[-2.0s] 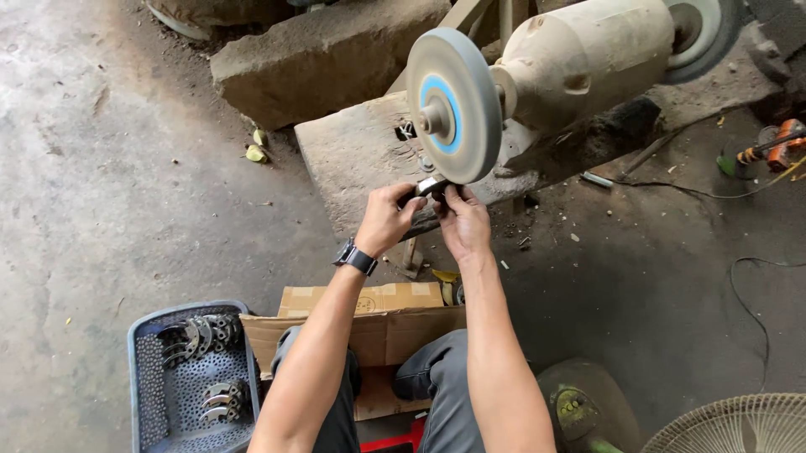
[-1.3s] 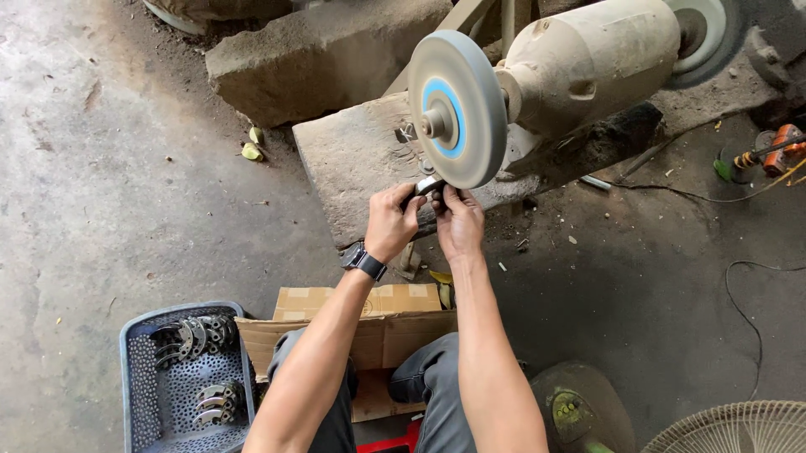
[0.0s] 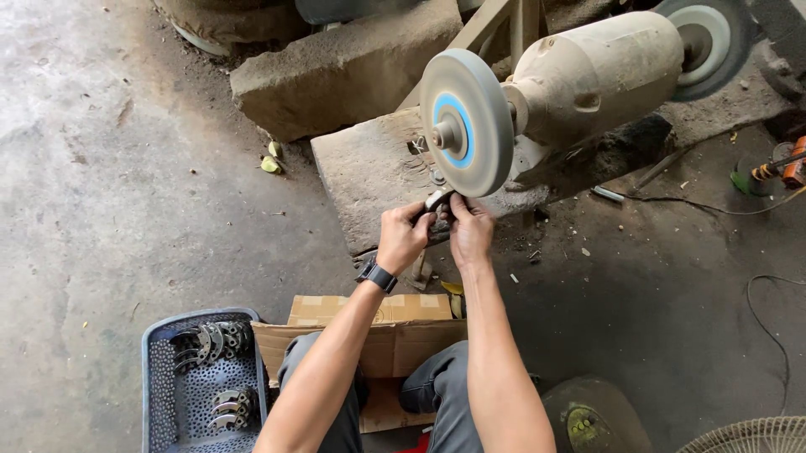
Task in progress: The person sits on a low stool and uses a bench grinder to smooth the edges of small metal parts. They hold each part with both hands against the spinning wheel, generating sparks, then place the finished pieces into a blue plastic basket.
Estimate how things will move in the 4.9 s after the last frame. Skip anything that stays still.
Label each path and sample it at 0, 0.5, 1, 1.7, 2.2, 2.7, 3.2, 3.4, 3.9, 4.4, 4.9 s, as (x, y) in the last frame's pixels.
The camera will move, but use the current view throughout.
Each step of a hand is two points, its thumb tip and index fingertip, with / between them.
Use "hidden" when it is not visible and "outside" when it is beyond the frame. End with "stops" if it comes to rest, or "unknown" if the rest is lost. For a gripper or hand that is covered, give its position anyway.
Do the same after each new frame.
curved metal brake shoe: (436, 200) (439, 207) (435, 203) (421, 195) (423, 193) (423, 192) (427, 190) (421, 184) (420, 190) (425, 189) (416, 185)
left hand: (431, 214)/(430, 210) (434, 221)/(432, 216) (428, 218)/(429, 213) (405, 208)/(408, 195) (412, 208)/(413, 201) (414, 207)/(416, 195) (418, 203)/(419, 191) (406, 201)/(409, 189) (409, 205)/(411, 193) (415, 204)/(414, 191) (401, 200)/(401, 186)
right hand: (456, 194)/(452, 186) (463, 205)/(459, 197) (455, 199)/(452, 195) (442, 198)/(437, 192) (443, 194)/(440, 189) (444, 192)/(440, 189) (452, 193)/(451, 186) (439, 188)/(434, 183) (440, 193)/(435, 189) (445, 193)/(439, 189) (435, 191)/(428, 187)

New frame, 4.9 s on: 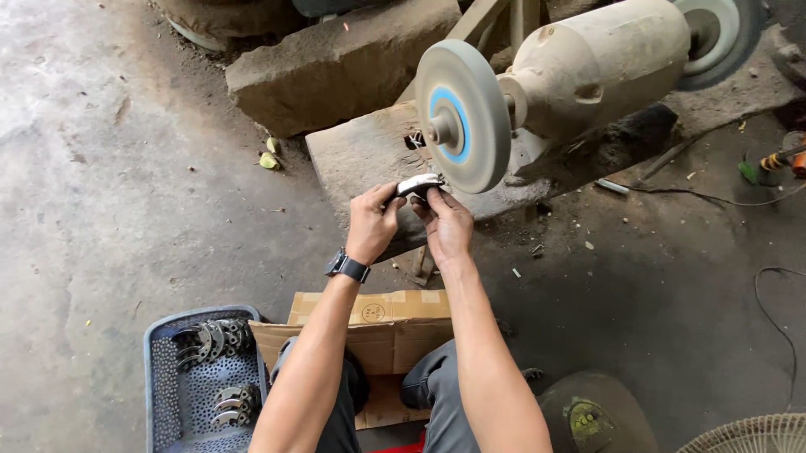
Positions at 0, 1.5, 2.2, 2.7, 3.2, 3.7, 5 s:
curved metal brake shoe: (416, 184) (418, 186) (427, 188) (429, 187) (432, 190) (435, 190) (424, 187)
left hand: (399, 199)/(399, 185) (401, 204)/(399, 190) (419, 202)/(418, 188) (420, 200)/(418, 190) (417, 203)/(413, 191) (430, 203)/(426, 196) (408, 200)/(404, 189)
right hand: (435, 189)/(428, 186) (435, 193)/(431, 187) (451, 192)/(448, 185) (454, 194)/(452, 187) (452, 195)/(448, 187) (459, 190)/(457, 180) (442, 193)/(437, 188)

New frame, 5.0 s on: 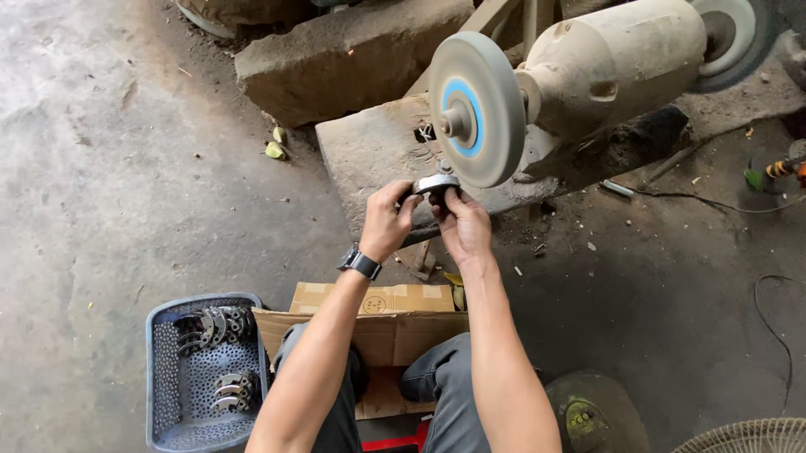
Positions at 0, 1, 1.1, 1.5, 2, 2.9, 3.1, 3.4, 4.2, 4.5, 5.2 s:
curved metal brake shoe: (433, 184) (459, 194) (458, 193) (463, 197) (437, 183) (447, 185) (431, 182) (443, 191) (434, 181) stops
left hand: (417, 196)/(413, 185) (457, 200)/(453, 193) (454, 204)/(449, 197) (459, 203)/(454, 198) (418, 198)/(415, 184) (440, 197)/(438, 188) (412, 197)/(409, 186) (433, 207)/(432, 199) (417, 201)/(418, 190) (417, 205)/(417, 191) (421, 199)/(420, 189)
right hand: (451, 190)/(446, 185) (488, 190)/(485, 180) (483, 191)/(479, 182) (490, 195)/(488, 182) (452, 189)/(447, 182) (471, 187)/(469, 176) (447, 188)/(441, 180) (463, 191)/(460, 184) (447, 186)/(442, 179) stops

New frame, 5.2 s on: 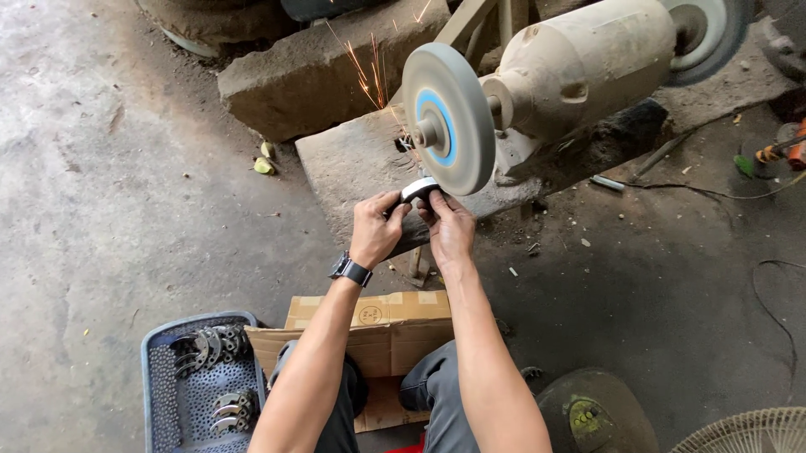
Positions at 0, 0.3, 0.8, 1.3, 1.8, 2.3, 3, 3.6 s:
curved metal brake shoe: (417, 189) (419, 186) (432, 193) (449, 200) (435, 197) (431, 192) (439, 192) (398, 199)
left hand: (405, 205)/(404, 194) (403, 205)/(402, 194) (416, 207)/(415, 193) (435, 199)/(438, 200) (428, 212)/(427, 219) (413, 209)/(411, 196) (417, 204)/(424, 184) (380, 222)/(379, 208)
right hand: (436, 193)/(431, 189) (436, 192)/(429, 190) (452, 201)/(446, 197) (465, 208)/(458, 204) (455, 195)/(452, 190) (451, 197)/(443, 190) (459, 200)/(456, 192) (418, 196)/(411, 192)

